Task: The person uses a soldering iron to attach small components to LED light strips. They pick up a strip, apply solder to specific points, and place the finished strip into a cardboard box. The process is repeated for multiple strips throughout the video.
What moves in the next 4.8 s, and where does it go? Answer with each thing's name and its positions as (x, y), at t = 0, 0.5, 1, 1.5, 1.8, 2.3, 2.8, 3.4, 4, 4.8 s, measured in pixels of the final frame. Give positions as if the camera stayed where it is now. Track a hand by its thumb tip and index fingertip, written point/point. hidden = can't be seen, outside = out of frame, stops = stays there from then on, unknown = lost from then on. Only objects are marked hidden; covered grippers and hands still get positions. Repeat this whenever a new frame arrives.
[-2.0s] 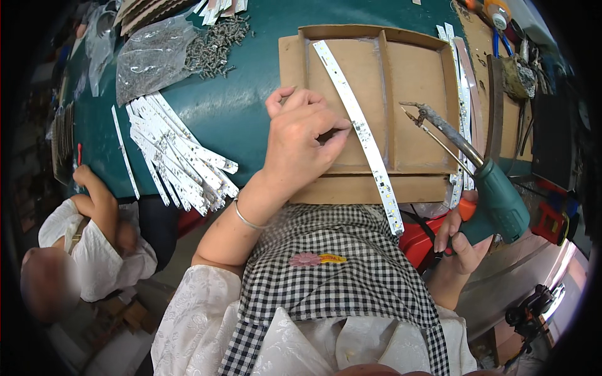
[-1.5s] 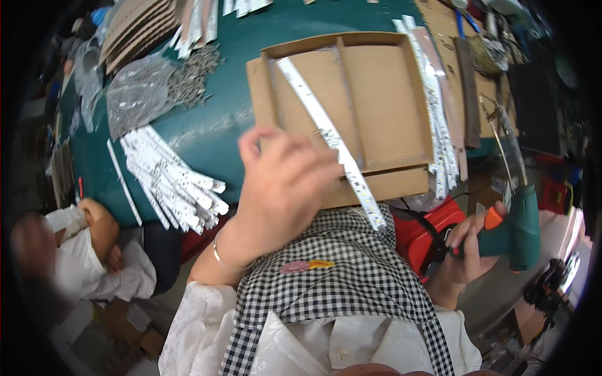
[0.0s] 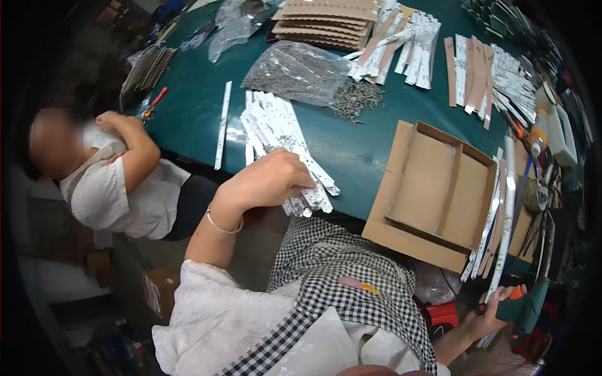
green soldering gun: (534, 297) (483, 263) (477, 267) (486, 263) (484, 263) (481, 251) (495, 237) (485, 216) (455, 214) (454, 210)
white LED strip: (507, 226) (438, 210) stops
small electronic component: hidden hidden hidden hidden hidden hidden hidden (439, 234) (432, 233) (426, 238)
left hand: (297, 193)/(311, 187) (352, 126)/(354, 117) (351, 123)/(352, 117) (350, 125)/(354, 117) (348, 125)/(349, 119) (373, 126)/(374, 121) (429, 211)/(430, 204) (432, 240)/(434, 231) (429, 237)/(425, 228) (416, 234)/(419, 229)
right hand: (496, 293)/(520, 285) (436, 272)/(466, 258) (440, 270)/(464, 257) (448, 267)/(473, 254) (445, 267)/(471, 254) (449, 258)/(460, 255) (462, 246)/(473, 240) (445, 239)/(459, 224) (433, 240)/(459, 217) (429, 245)/(458, 219)

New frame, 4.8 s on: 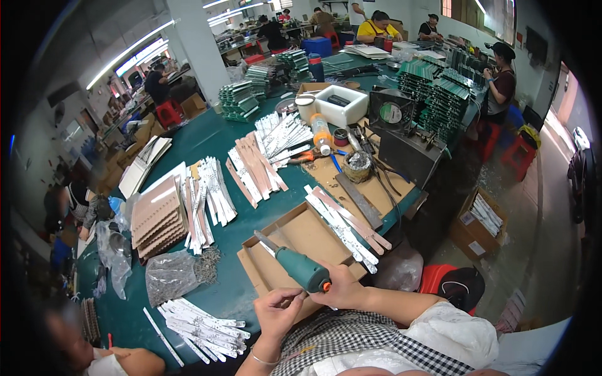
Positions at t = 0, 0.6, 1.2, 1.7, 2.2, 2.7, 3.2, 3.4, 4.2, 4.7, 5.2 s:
green soldering gun: (295, 264) (339, 261) (344, 262) (346, 262) (345, 262) (343, 261) (341, 261) (342, 263) (340, 266) (345, 257) (364, 260)
small electronic component: (306, 292) (282, 286) (293, 276) stops
left hand: (302, 296)/(299, 293) (278, 288)/(277, 287) (290, 281)/(288, 277) (291, 282)/(290, 277) (291, 278)/(290, 274) (290, 279)/(290, 276) (290, 280)/(291, 274) (290, 279)/(291, 275) (290, 281)/(291, 275) (294, 277)/(293, 273) (294, 277)/(291, 277)
right hand: (310, 294)/(304, 264) (332, 293)/(331, 276) (336, 294)/(325, 273) (337, 295)/(325, 276) (331, 301)/(325, 285) (331, 300)/(322, 279) (331, 297)/(319, 275) (329, 297)/(320, 280) (329, 296)/(327, 296) (330, 292)/(326, 287) (347, 293)/(345, 276)

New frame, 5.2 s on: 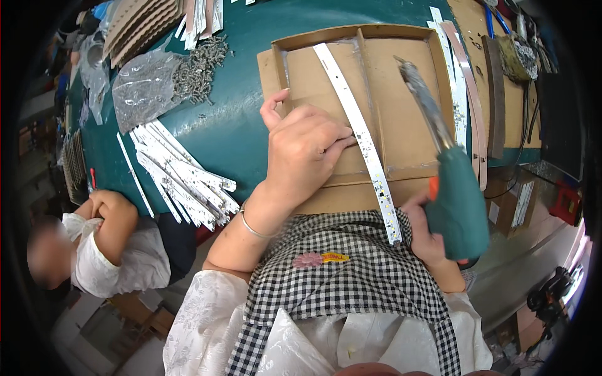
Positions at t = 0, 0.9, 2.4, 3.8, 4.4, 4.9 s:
green soldering gun: (457, 188) (471, 192) (532, 228) (535, 184) (488, 180) (478, 177)
white LED strip: (365, 141) (365, 141) (366, 141) (156, 183) hidden hidden
white LED strip: hidden hidden hidden (466, 110) (374, 147) (365, 149)
left hand: (347, 136)/(344, 137) (350, 136)/(346, 140) (347, 136)/(344, 138) (196, 201)/(201, 191) (196, 137)/(196, 122) (209, 120)/(205, 113)
right hand: (405, 207)/(419, 183) (438, 236)/(449, 200) (464, 246)/(508, 204) (479, 184)/(515, 167) (418, 209)/(461, 175) (418, 197)/(445, 174)

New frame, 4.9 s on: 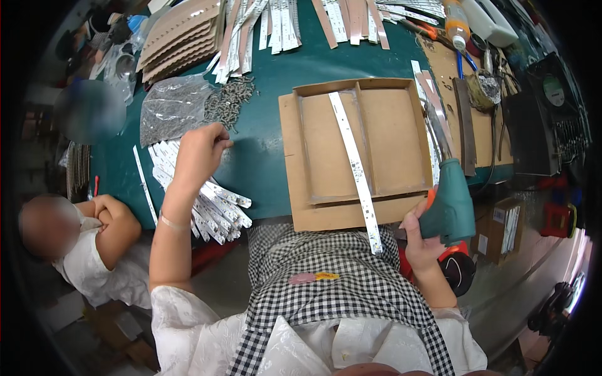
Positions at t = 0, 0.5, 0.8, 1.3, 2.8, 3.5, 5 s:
green soldering gun: (453, 191) (411, 162) (404, 161) (405, 170) (399, 167) (400, 170) (398, 173)
small electronic component: hidden (369, 207) (368, 207) (368, 207) (349, 166) stops
left hand: (228, 148)/(225, 140) (357, 208)/(377, 178) (366, 210)/(382, 194) (359, 210)/(362, 203) (338, 166)/(343, 165) stops
right hand: (403, 216)/(424, 193) (376, 207)/(382, 190) (373, 210)/(381, 190) (371, 209)/(375, 193) (377, 204)/(383, 182) (376, 204)/(379, 187) (378, 203)/(378, 187)

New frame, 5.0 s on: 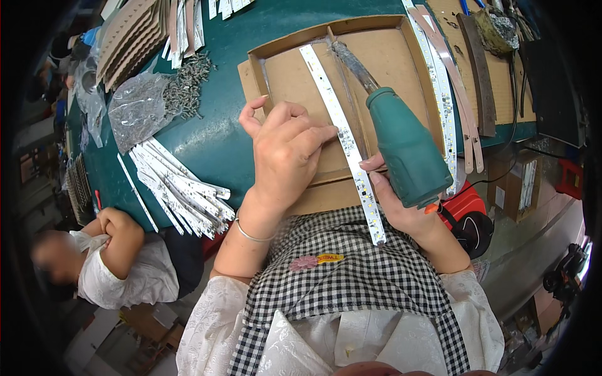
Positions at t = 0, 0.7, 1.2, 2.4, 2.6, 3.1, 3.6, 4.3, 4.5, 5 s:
green soldering gun: (401, 133) (403, 133) (413, 130) (436, 119) (434, 115) (413, 124) (411, 127) (439, 148) (433, 173) (432, 160)
small electronic component: (339, 133) (339, 129) hidden (346, 148) (353, 161) (369, 183) (373, 181) (353, 142) (346, 132) (344, 130)
left hand: (322, 132)/(332, 133) (331, 136)/(335, 129) (334, 135)/(329, 125) (330, 148)/(337, 140) (347, 168)/(346, 158) (365, 192)/(360, 179) (361, 196)/(370, 191) (343, 158)/(345, 153) (333, 135)/(337, 131) (331, 133)/(337, 128)
right hand: (379, 172)/(377, 153) (380, 171)/(376, 157) (379, 172)/(377, 154) (391, 168)/(397, 148) (388, 172)/(399, 134) (376, 180)/(378, 157) (376, 188)/(381, 165) (389, 182)/(387, 167) (391, 196)/(397, 177) (380, 206)/(391, 175)

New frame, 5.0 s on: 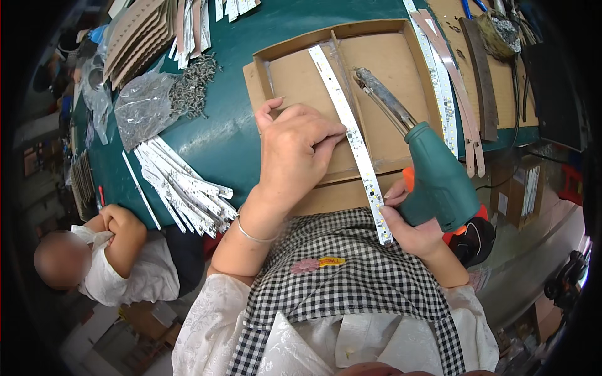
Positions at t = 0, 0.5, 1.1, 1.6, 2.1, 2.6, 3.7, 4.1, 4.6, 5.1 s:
green soldering gun: (434, 164) (449, 169) (474, 182) (465, 188) (462, 184) (461, 182) (538, 183) (525, 162) (490, 118) (500, 114)
white LED strip: (357, 143) (357, 145) (357, 145) (357, 145) (357, 145) (357, 145) (342, 147) (341, 145) (246, 168) (160, 195)
small electronic component: (347, 133) (346, 134) (348, 136) (347, 137) (347, 137) (347, 137) (328, 143) (327, 137) hidden hidden
left hand: (334, 135)/(340, 131) (337, 136)/(341, 133) (337, 135)/(343, 133) (337, 137)/(338, 137) (336, 138)/(339, 137) (336, 139)/(338, 137) (315, 157)/(322, 136) (365, 208)/(385, 188) (293, 241)/(312, 220) (195, 206)/(198, 194)
right hand: (381, 209)/(393, 178) (396, 209)/(411, 171) (438, 234)/(450, 183) (436, 237)/(444, 190) (435, 232)/(445, 189) (437, 235)/(444, 195) (488, 218)/(512, 171) (465, 182)/(497, 156) (471, 145)/(499, 123) (481, 135)/(506, 119)

